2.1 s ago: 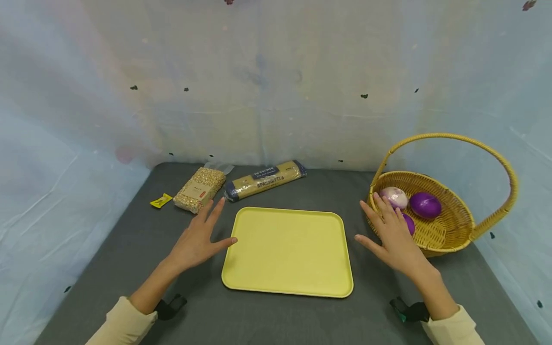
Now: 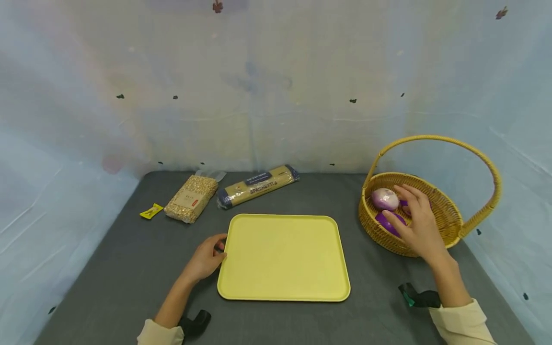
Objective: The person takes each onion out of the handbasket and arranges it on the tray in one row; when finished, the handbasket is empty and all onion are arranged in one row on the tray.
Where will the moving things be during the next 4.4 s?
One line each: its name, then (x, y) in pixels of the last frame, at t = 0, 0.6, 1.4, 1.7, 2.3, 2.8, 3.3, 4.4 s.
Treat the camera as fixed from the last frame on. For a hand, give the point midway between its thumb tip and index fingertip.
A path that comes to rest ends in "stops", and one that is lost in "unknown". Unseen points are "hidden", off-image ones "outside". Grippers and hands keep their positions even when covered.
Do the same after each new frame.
right hand: (388, 203) (399, 196) (400, 187) (402, 185) (406, 179) (404, 174) (407, 172) (414, 172)

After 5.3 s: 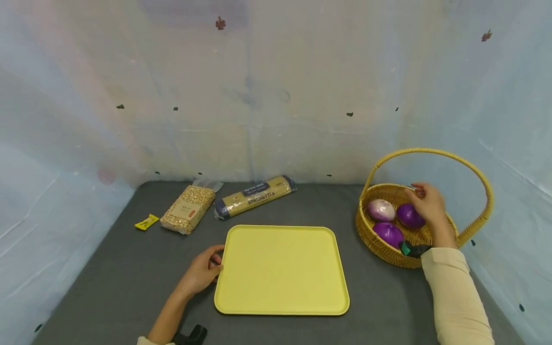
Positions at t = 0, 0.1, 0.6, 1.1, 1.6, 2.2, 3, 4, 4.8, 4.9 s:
dark purple onion: (411, 216) (411, 216) (411, 216) (411, 216) (411, 216) (409, 214) (409, 211) (404, 199) (400, 183) (400, 183)
right hand: (408, 187) (408, 188) (410, 191) (409, 195) (404, 200) (401, 205) (400, 206) (395, 195) (391, 179) (389, 179)

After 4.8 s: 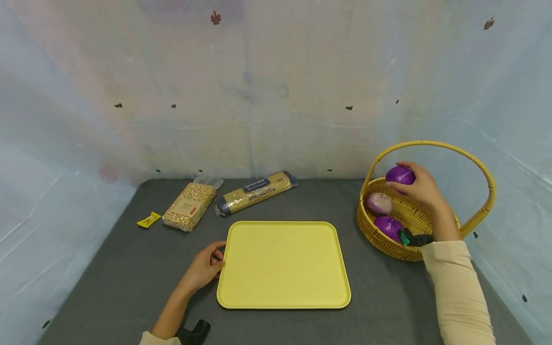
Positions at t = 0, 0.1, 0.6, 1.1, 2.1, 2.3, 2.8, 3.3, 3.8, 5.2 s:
dark purple onion: (400, 177) (399, 177) (387, 183) (366, 186) (314, 191) (306, 193) (290, 201) (274, 212) (260, 224) (245, 241)
right hand: (391, 173) (390, 174) (376, 182) (354, 184) (301, 191) (293, 195) (276, 203) (260, 214) (246, 226) (233, 242)

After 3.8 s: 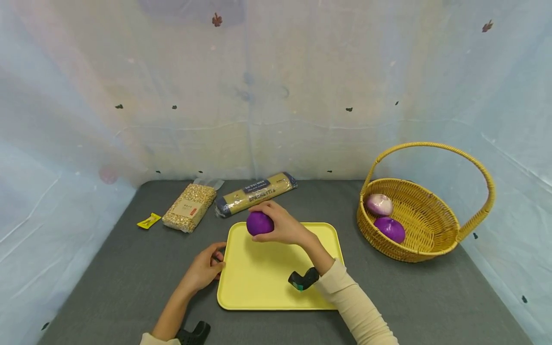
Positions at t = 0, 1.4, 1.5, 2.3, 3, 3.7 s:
dark purple onion: (260, 224) (245, 242) stops
right hand: (247, 226) (233, 243) (233, 244) (232, 244) (233, 241) (233, 238)

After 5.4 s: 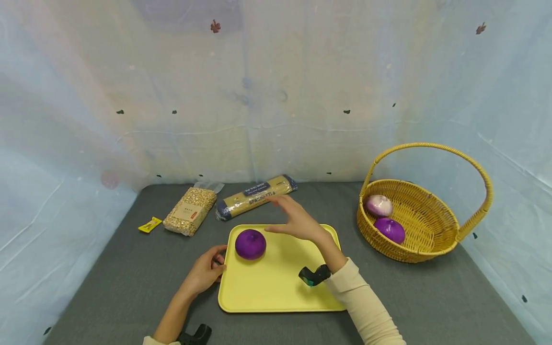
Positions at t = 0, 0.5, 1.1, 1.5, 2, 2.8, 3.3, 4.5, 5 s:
right hand: (262, 214) (277, 208) (298, 201) (308, 198) (326, 192) (349, 186) (361, 182) (374, 178) (378, 176)

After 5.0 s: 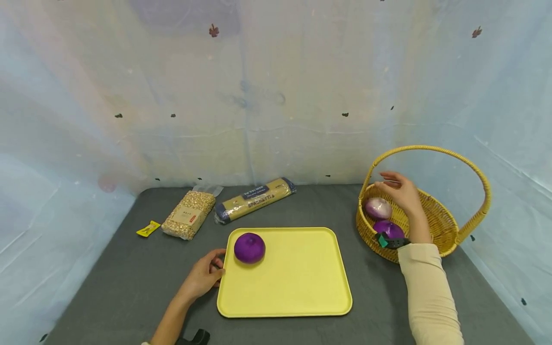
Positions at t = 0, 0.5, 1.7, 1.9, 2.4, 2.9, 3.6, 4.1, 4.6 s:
pale pink onion: (378, 209) (378, 209) (378, 209) (378, 209) (376, 207) (377, 207) (377, 205) (378, 202) (382, 195)
right hand: (377, 178) (383, 180) (381, 187) (377, 192) (374, 199) (371, 202) (371, 204) (373, 200) (376, 191)

